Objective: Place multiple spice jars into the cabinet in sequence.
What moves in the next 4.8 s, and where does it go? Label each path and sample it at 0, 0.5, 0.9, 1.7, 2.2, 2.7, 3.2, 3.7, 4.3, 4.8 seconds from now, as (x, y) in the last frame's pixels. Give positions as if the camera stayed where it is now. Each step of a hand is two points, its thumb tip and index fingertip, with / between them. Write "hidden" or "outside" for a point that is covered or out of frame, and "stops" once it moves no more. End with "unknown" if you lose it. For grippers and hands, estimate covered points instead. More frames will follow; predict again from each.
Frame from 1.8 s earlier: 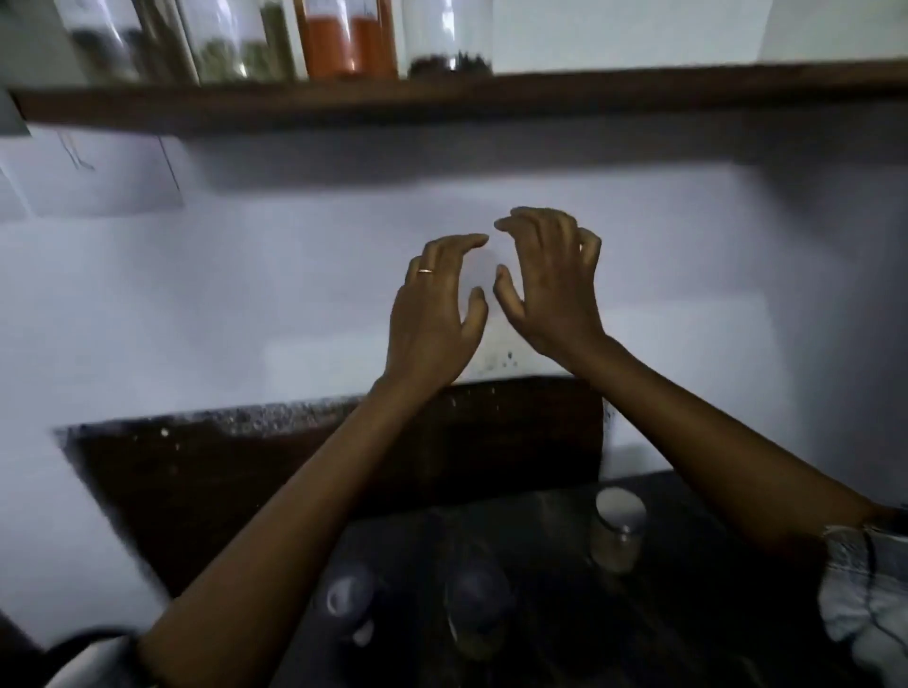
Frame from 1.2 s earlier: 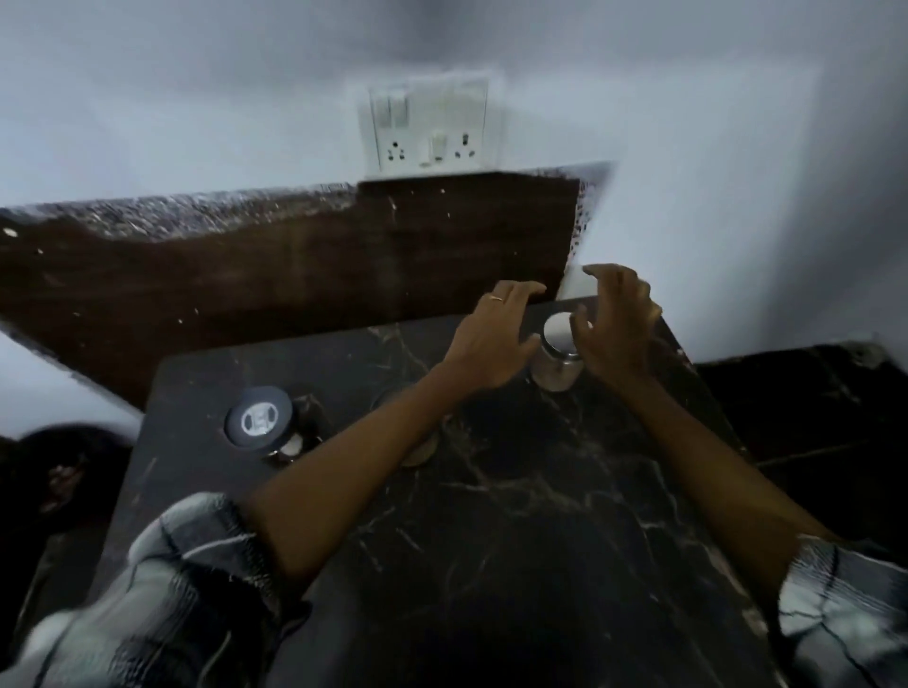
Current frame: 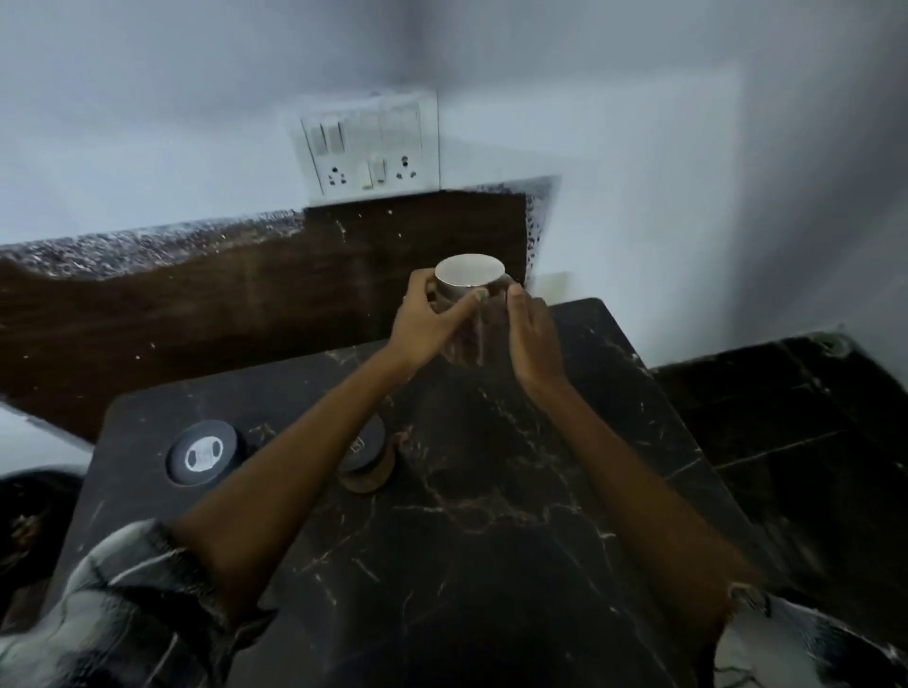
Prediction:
steel-lidded cinnamon jar: (471, 308) (205, 69) hidden hidden hidden hidden hidden hidden hidden hidden
left hand: (481, 291)/(447, 270) outside/(230, 17) unknown
right hand: (514, 283)/(493, 297) (317, 43)/outside outside unknown

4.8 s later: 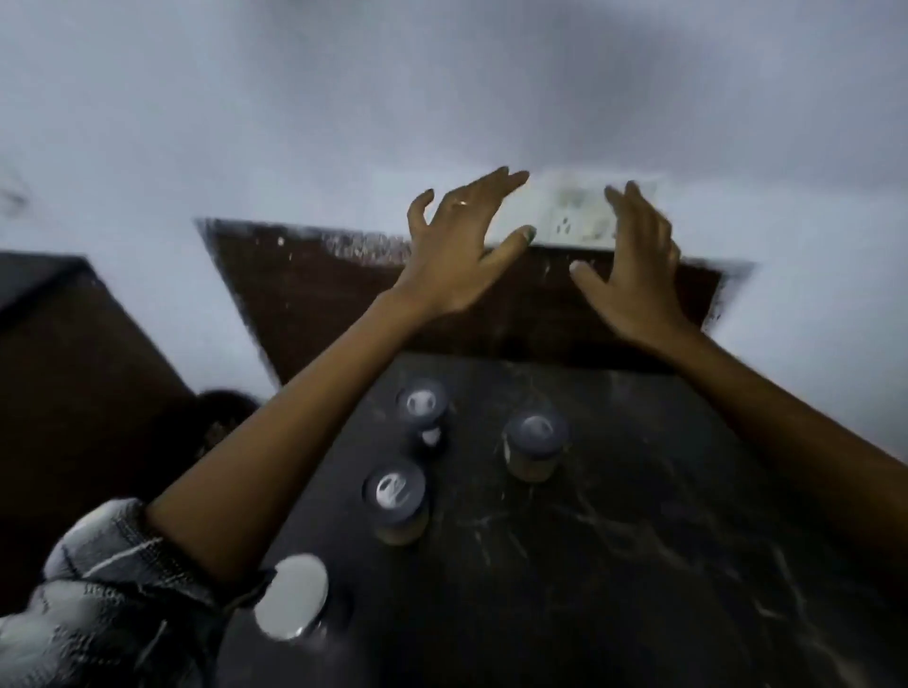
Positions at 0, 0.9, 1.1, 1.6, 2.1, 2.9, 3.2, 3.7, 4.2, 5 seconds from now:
grey-lidded garam masala jar: (397, 502) (385, 498) (384, 496) (420, 365) (568, 68) outside outside outside hidden outside
left hand: (527, 225)/(523, 171) (408, 542)/(382, 457) (410, 534)/(386, 455) (457, 372)/(420, 302) (561, 101)/(508, 31) outside outside (631, 1)/outside outside outside
right hand: (574, 261)/(609, 188) (402, 550)/(421, 491) (420, 535)/(422, 488) (497, 376)/(476, 375) (627, 185)/(527, 196) (713, 49)/(676, 38) (631, 71)/outside (625, 88)/outside outside outside

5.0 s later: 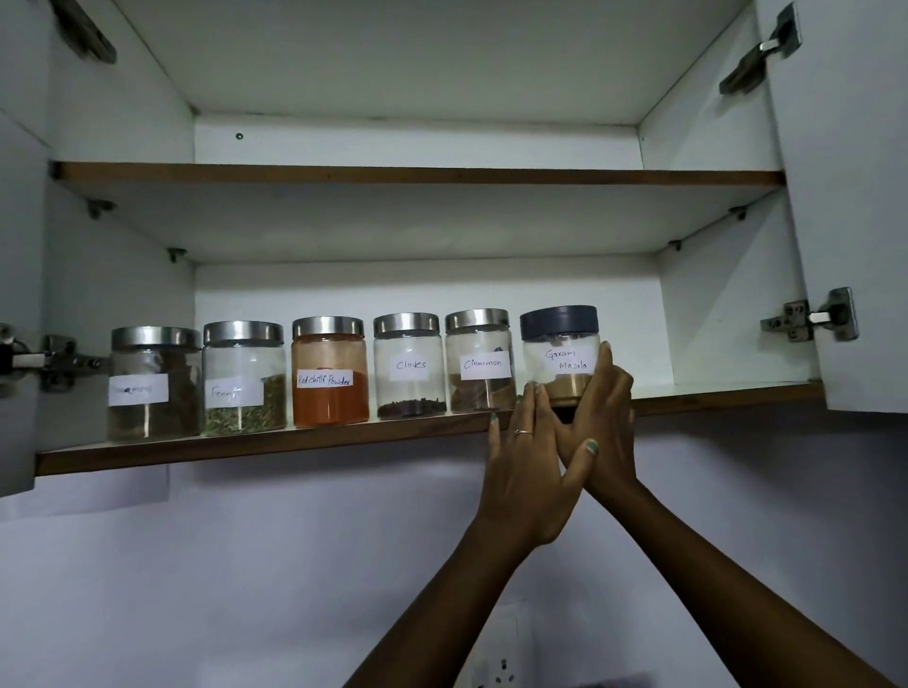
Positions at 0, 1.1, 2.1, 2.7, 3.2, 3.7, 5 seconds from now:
grey-lidded coriander powder jar: outside outside outside outside outside (428, 672) (416, 646)
left hand: (588, 433)/(541, 376) outside/(465, 636) outside outside (432, 661)/(389, 603) (427, 609)/(453, 594) (363, 590)/(432, 586)
right hand: (533, 396)/(605, 342) (501, 685)/(507, 587) outside outside (487, 682)/(464, 630) outside/(477, 622) outside/(492, 597)

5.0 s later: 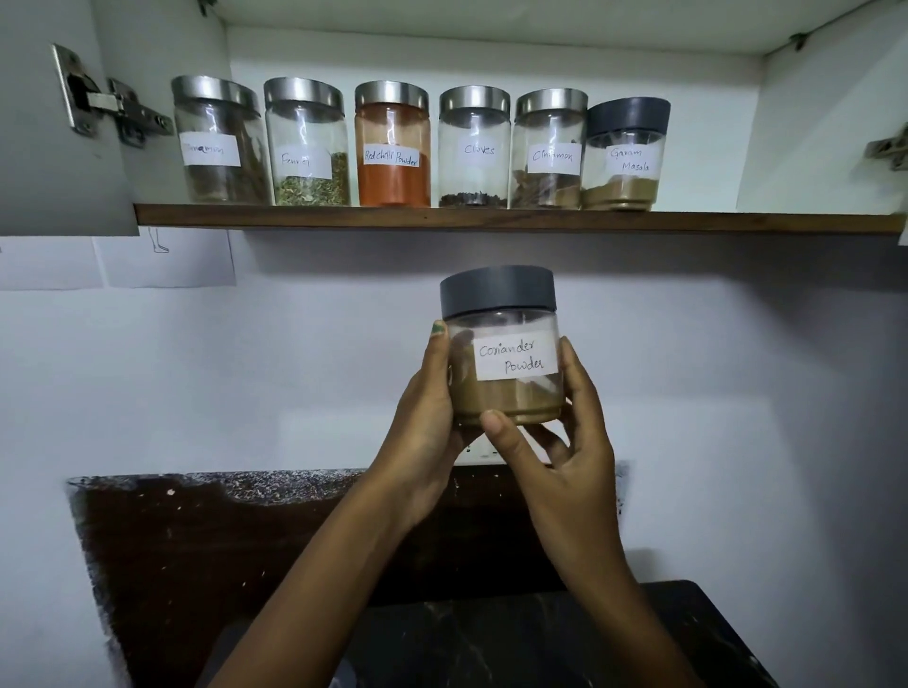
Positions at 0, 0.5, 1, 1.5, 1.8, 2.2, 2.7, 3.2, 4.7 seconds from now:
grey-lidded coriander powder jar: (502, 346) (531, 353) (748, 233) (745, 150) (717, 158) (702, 159) (689, 159) stops
left hand: (448, 321)/(502, 329) (479, 329)/(525, 334) (735, 309)/(673, 231) (739, 223)/(705, 147) (713, 240)/(680, 163) (715, 242)/(672, 165) (691, 333)/(683, 268) (417, 627)/(409, 565) outside/(293, 641)
right hand: (488, 420)/(556, 335) (496, 428)/(582, 339) (662, 297)/(773, 225) (682, 203)/(783, 129) (670, 202)/(754, 144) (675, 202)/(742, 158) (655, 301)/(679, 250) (407, 616)/(401, 539) (333, 649)/(316, 650)

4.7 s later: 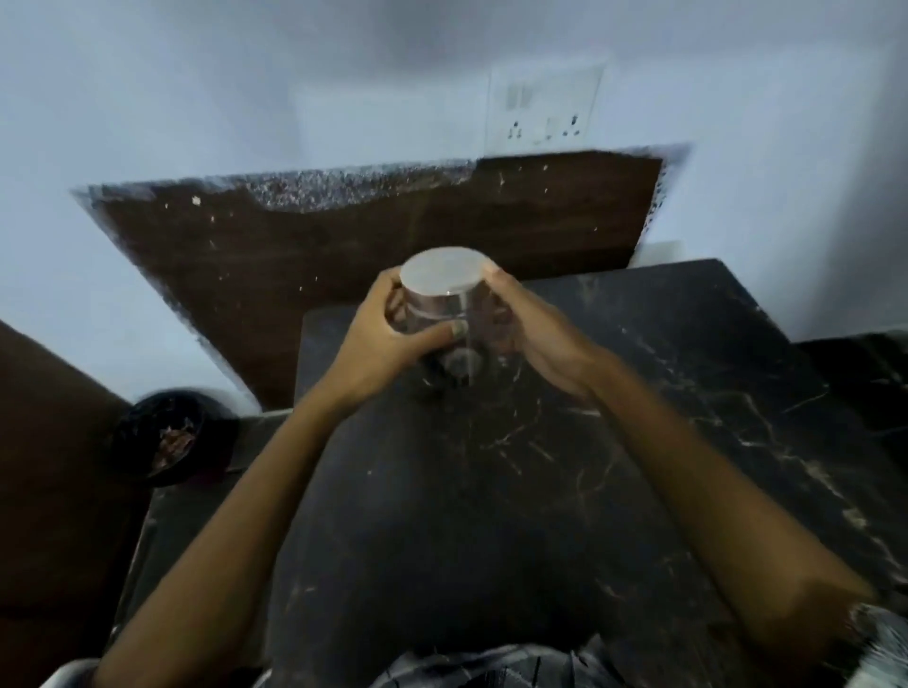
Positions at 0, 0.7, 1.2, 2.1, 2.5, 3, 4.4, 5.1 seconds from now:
steel-lidded black pepper jar: (450, 312) outside outside outside outside outside outside outside
left hand: (455, 331)/(429, 272) outside outside outside outside outside outside (518, 234)/(517, 188)
right hand: (479, 269)/(455, 276) outside outside outside (768, 7)/outside outside outside (542, 249)/(532, 249)

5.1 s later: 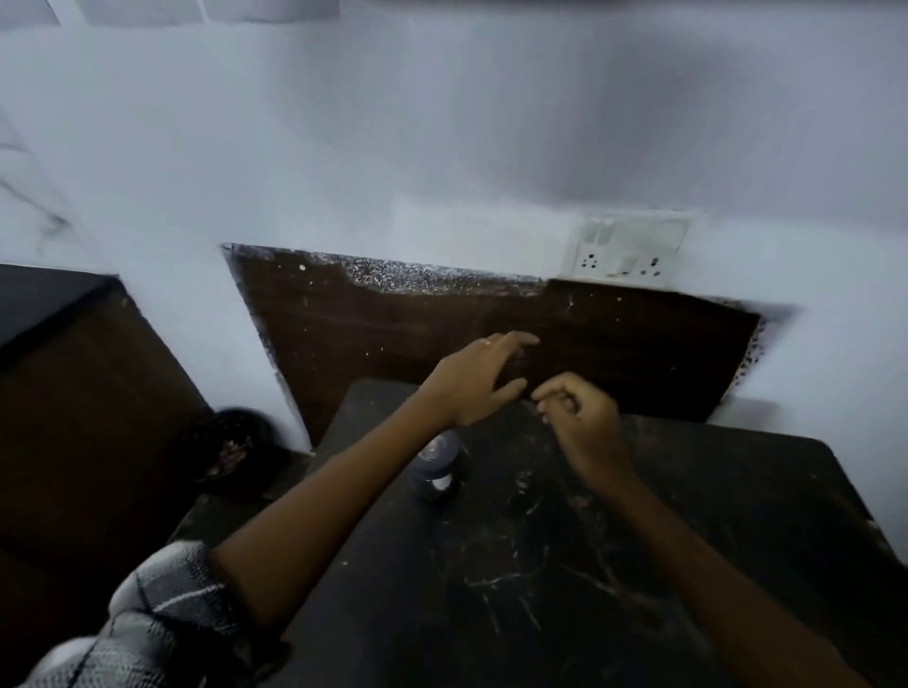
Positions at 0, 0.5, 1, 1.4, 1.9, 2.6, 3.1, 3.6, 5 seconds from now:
grey-lidded black pepper jar: (438, 464) (409, 442) (425, 359) (731, 192) hidden hidden hidden hidden hidden
left hand: (525, 380)/(535, 335) (425, 488)/(421, 415) (465, 400)/(444, 349) (606, 230)/(612, 232) outside outside outside unknown
right hand: (547, 400)/(532, 400) (421, 499)/(454, 438) (476, 398)/(491, 366) (646, 289)/(663, 240) outside outside outside unknown

